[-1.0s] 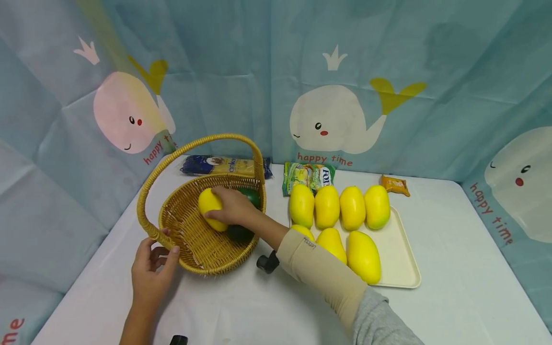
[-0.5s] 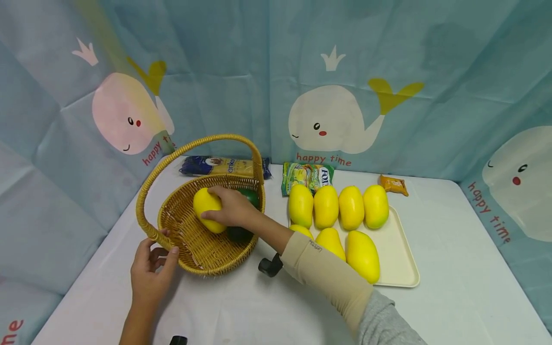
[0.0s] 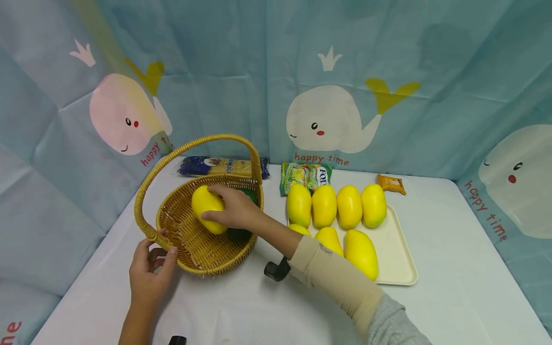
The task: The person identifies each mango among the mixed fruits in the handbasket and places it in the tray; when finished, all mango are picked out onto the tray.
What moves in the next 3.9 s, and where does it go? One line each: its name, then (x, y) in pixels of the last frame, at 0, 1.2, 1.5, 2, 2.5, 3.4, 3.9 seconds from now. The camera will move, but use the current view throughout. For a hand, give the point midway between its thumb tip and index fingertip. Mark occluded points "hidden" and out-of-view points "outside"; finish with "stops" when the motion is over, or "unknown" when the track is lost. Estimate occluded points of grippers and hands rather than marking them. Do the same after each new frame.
yellow mango: (210, 209) (233, 211) (241, 214) (261, 220) (294, 224) (361, 234) (394, 244)
right hand: (198, 202) (223, 203) (231, 206) (254, 211) (289, 214) (362, 223) (393, 233)

